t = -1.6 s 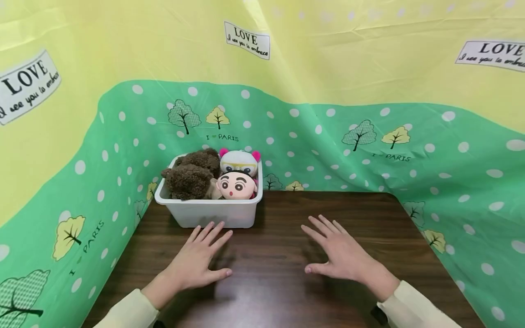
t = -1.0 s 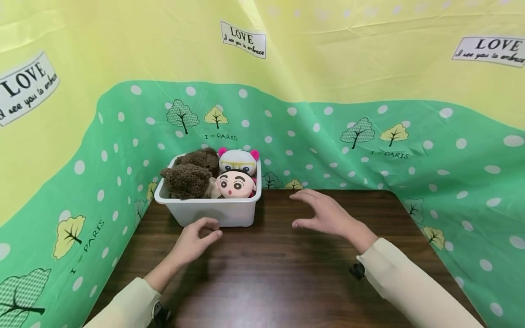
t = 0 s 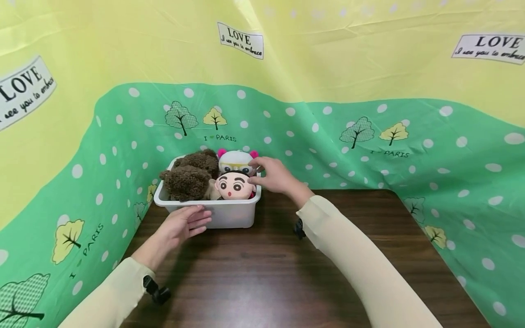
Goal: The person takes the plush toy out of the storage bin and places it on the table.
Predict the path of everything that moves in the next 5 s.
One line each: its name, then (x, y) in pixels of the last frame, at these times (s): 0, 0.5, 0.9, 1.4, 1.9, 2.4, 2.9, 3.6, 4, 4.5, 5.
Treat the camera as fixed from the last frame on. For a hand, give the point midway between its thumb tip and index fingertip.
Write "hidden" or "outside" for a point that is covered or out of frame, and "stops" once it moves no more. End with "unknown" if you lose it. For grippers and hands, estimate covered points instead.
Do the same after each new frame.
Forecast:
black-haired boy plush doll: (235, 189) (234, 188) (233, 189) (232, 188) (234, 181) (242, 170) (271, 157) (286, 176) (284, 182) (284, 182) (274, 176)
right hand: (256, 173) (248, 178) (246, 180) (244, 180) (247, 168) (261, 151) (296, 142) (308, 162) (306, 168) stops

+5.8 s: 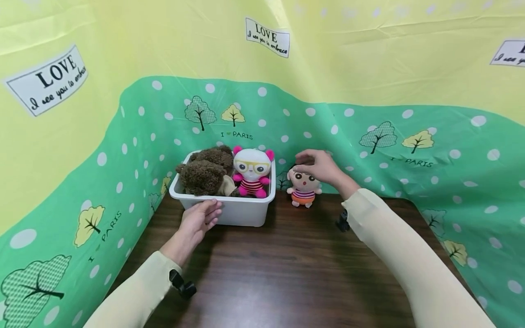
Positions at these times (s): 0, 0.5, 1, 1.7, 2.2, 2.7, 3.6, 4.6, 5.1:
pink and white panda plush with glasses: (252, 172) (252, 172) (252, 172) (251, 173) (251, 173) (252, 165) (308, 161) (355, 182) (348, 190)
right hand: (303, 163) (276, 156) (270, 154) (265, 161) (266, 160) (269, 150) (331, 145) (378, 168) (368, 176)

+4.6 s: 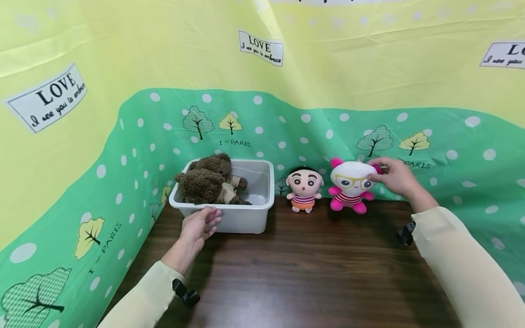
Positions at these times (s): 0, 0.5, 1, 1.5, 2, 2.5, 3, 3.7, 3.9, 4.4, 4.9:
pink and white panda plush with glasses: (352, 186) (346, 194) (343, 190) (341, 187) (342, 194) stops
right hand: (376, 171) (367, 179) (369, 175) (372, 175) (373, 176) (365, 172) (326, 166) (249, 173) (228, 178) (218, 180) (219, 179)

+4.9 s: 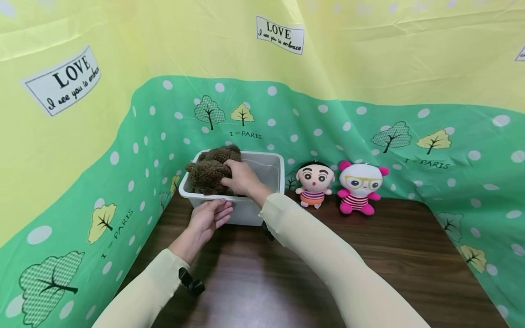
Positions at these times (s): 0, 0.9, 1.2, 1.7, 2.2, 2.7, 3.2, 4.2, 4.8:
brown teddy bear in beige shirt: (214, 180) (221, 177) (225, 176) (243, 162) (278, 159) (331, 182) (331, 212) (327, 222) (322, 219)
right hand: (229, 172) (236, 166) (238, 158) (259, 135) (301, 112) (355, 139) (354, 177) (350, 190) (348, 182)

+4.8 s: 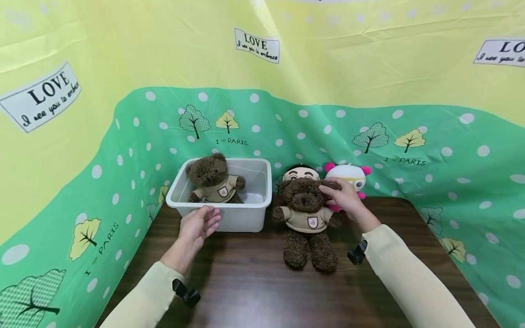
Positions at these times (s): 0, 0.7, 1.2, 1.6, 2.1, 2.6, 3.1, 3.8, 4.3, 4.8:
right hand: (331, 183) (325, 173) (297, 161) (257, 154) (233, 157) (218, 165) (218, 166) (213, 166) (217, 171) (219, 172)

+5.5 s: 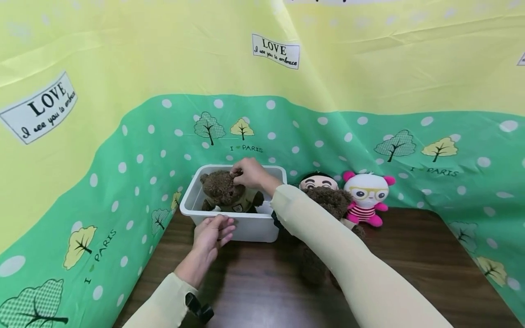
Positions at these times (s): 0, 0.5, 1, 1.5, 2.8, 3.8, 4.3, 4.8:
brown teddy bear in beige shirt: (231, 196) (234, 195) (241, 188) (257, 175) (365, 186) (410, 224) (392, 230) (383, 233)
right hand: (239, 178) (242, 174) (255, 162) (283, 141) (415, 142) (456, 185) (431, 197) (413, 201)

